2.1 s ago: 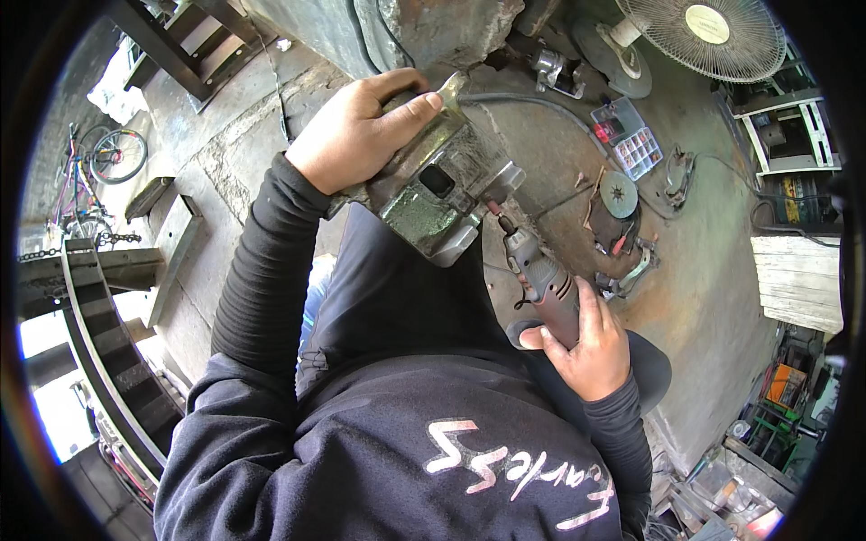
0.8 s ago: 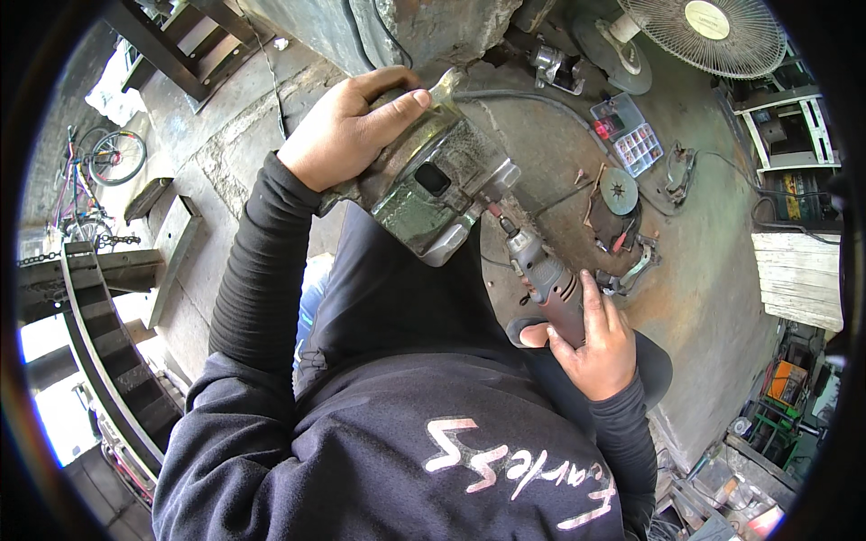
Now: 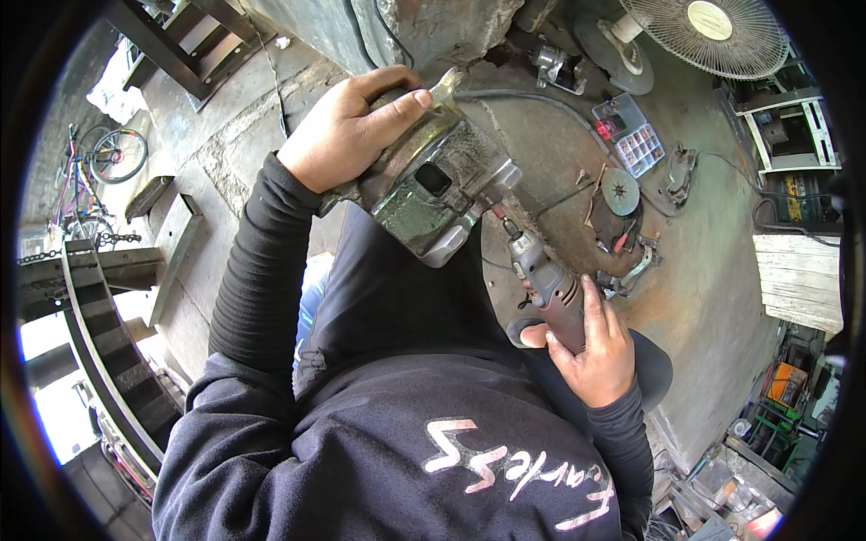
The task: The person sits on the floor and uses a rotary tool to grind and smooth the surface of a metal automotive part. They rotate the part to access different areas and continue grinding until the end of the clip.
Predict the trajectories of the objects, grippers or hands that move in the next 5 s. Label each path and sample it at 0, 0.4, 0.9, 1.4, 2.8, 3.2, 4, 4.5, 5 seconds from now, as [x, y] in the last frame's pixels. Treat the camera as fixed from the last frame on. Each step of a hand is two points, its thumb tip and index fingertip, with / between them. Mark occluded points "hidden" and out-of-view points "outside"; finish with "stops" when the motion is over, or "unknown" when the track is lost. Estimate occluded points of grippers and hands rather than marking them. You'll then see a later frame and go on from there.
metal brake caliper: [424, 170] [425, 170] [424, 171] [423, 171] [422, 176] [412, 177] [398, 191] stops
corded rotary grinding tool: [548, 281] [550, 283] [546, 282] [541, 286] [524, 303] [516, 320] [511, 334] [513, 335] [503, 333]
left hand: [425, 100]/[422, 94] [427, 101]/[422, 96] [427, 102]/[422, 96] [424, 99]/[417, 102] [388, 130]/[398, 115] [356, 175]/[369, 127] [320, 218]/[336, 148] stops
right hand: [552, 335]/[589, 271] [551, 337]/[590, 273] [550, 338]/[587, 273] [546, 342]/[580, 275] [535, 355]/[564, 285] [530, 367]/[554, 298] [531, 379]/[549, 311] [534, 380]/[551, 311] [528, 377]/[544, 307]

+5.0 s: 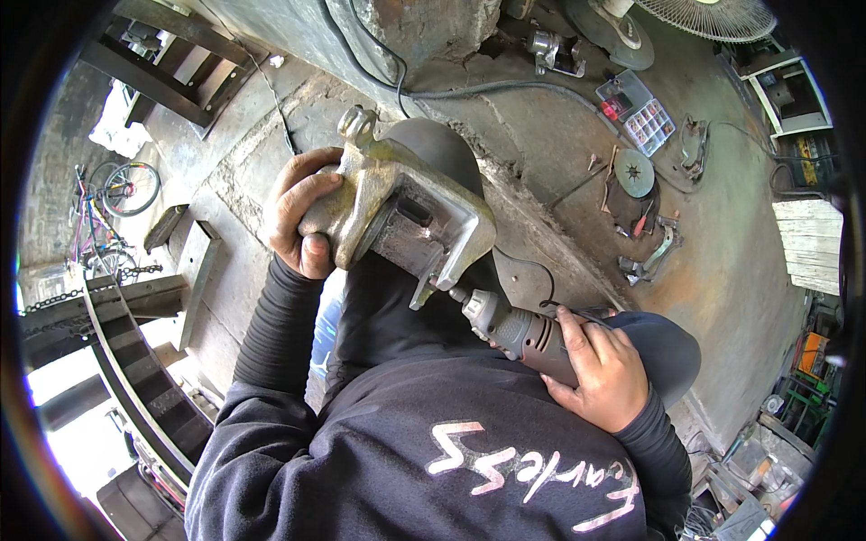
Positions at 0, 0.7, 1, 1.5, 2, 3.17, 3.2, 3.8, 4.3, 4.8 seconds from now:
right hand: [553, 376]/[563, 304] [562, 374]/[569, 295] [571, 378]/[575, 298] [580, 377]/[581, 296] [571, 377]/[574, 299] [554, 389]/[559, 316] [555, 389]/[560, 317] [554, 377]/[561, 304] [556, 384]/[561, 310] [553, 389]/[559, 315]

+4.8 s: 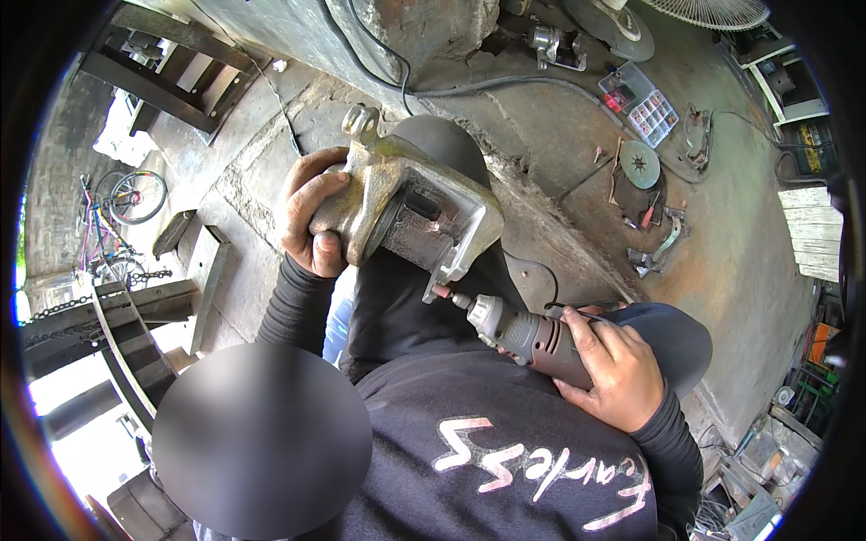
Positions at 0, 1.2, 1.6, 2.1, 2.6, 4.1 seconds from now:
metal brake caliper: [405, 202] [404, 204] [404, 202] [400, 200] [396, 198] [429, 184]
corded rotary grinding tool: [532, 337] [532, 332] [527, 342] [530, 337] [534, 333] [560, 287]
left hand: [331, 241]/[340, 168] [330, 246]/[339, 172] [329, 241]/[338, 168] [325, 232]/[336, 164] [321, 230]/[334, 164] [413, 125]/[409, 109]
right hand: [565, 381]/[569, 306] [560, 378]/[566, 304] [558, 386]/[561, 313] [558, 382]/[564, 309] [557, 382]/[569, 306] [576, 334]/[591, 261]

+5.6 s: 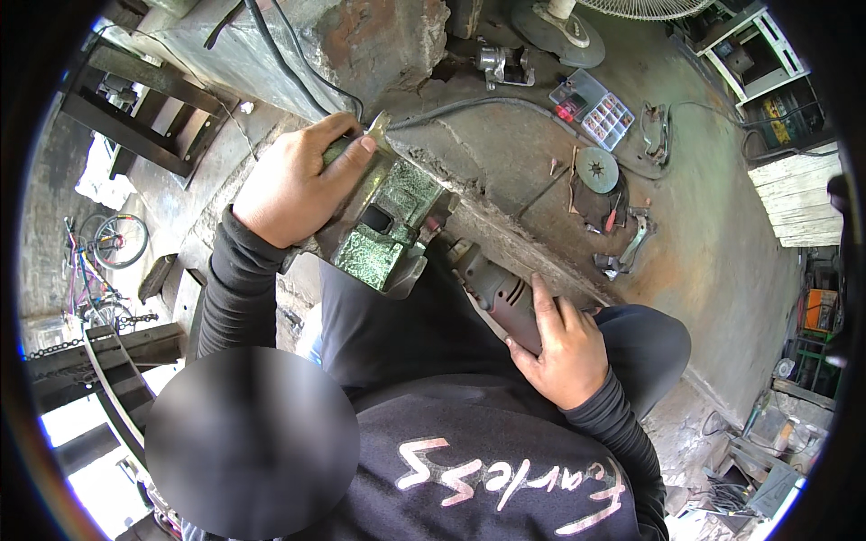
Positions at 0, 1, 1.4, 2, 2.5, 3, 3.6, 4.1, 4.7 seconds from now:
metal brake caliper: [375, 214] [375, 212] [368, 209] [370, 210] [371, 210] [373, 217] [346, 244] [357, 263] [364, 258]
corded rotary grinding tool: [501, 292] [502, 296] [511, 288] [509, 286] [515, 287] [577, 308] [509, 306] [499, 298] [504, 280]
left hand: [372, 144]/[355, 137] [368, 141]/[355, 133] [372, 131]/[356, 127] [373, 131]/[359, 127] [369, 133]/[357, 129] [389, 229]/[362, 188] [342, 306]/[353, 272] [331, 307]/[358, 300] [334, 305]/[365, 295]
right hand: [512, 346]/[532, 276] [512, 345]/[535, 278] [516, 337]/[543, 268] [517, 332]/[539, 265] [522, 332]/[544, 266] [564, 363]/[598, 292] [553, 345]/[541, 276] [553, 331]/[526, 262] [559, 318]/[532, 246]

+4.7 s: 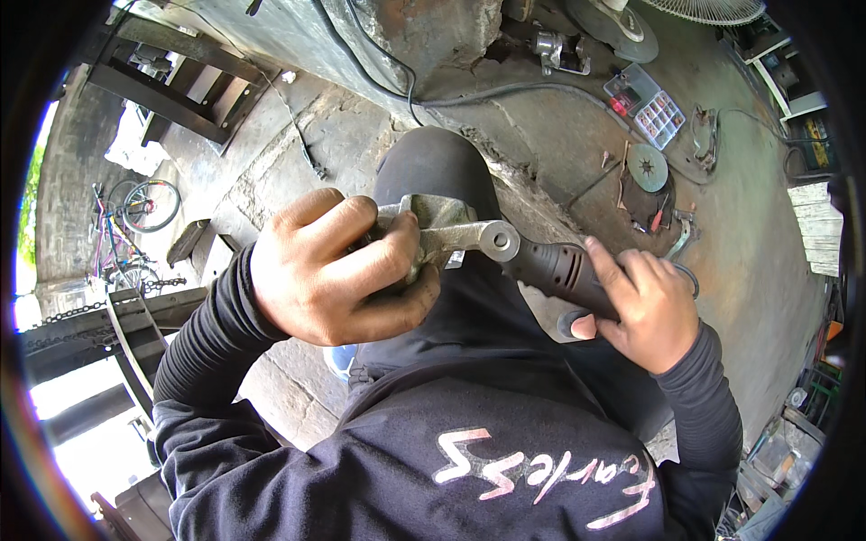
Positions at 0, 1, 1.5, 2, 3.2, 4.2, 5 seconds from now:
metal brake caliper: [425, 235] [424, 216] [420, 207] [419, 201] [435, 196] [417, 239] [415, 236]
corded rotary grinding tool: [558, 270] [538, 265] [529, 261] [521, 256] [524, 278] [482, 298] [490, 289]
left hand: [387, 283]/[424, 275] [395, 283]/[432, 244] [395, 271]/[428, 233] [388, 259]/[421, 220] [430, 227]/[437, 175] [424, 301]/[379, 235] [419, 292]/[373, 228]
right hand: [606, 316]/[590, 239] [605, 300]/[586, 241] [598, 294]/[578, 243] [592, 289]/[573, 230] [573, 335]/[576, 265] [514, 373]/[525, 299] [521, 366]/[531, 296]

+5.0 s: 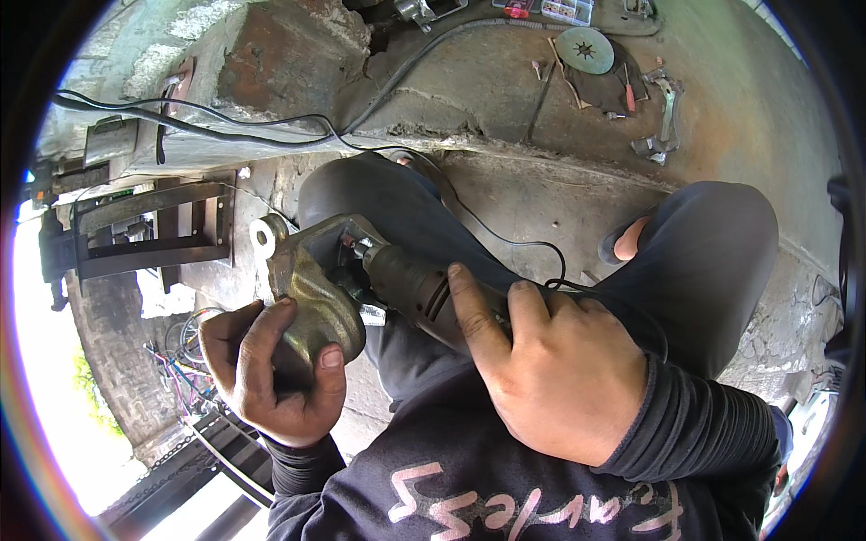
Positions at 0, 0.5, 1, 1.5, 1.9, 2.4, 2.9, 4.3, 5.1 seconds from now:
metal brake caliper: [314, 289] [314, 287] [302, 287] [295, 287] [294, 289] [309, 297] [310, 302] [314, 308] [303, 301]
corded rotary grinding tool: [424, 293] [420, 308] [448, 304] [461, 323] [534, 274] [515, 284] [503, 278] [496, 327] [470, 296]
left hand: [340, 337]/[279, 302] [338, 338]/[280, 299] [322, 336]/[270, 292] [322, 330]/[272, 283] [308, 342]/[286, 269] [326, 375]/[312, 302] [314, 363]/[301, 286] [315, 370]/[297, 282] [307, 359]/[291, 274]
right hand: [504, 357]/[475, 277] [503, 367]/[472, 287] [533, 374]/[492, 279] [554, 391]/[497, 293] [618, 319]/[553, 224] [596, 325]/[525, 245] [582, 331]/[513, 246] [585, 350]/[510, 263] [554, 332]/[494, 265]

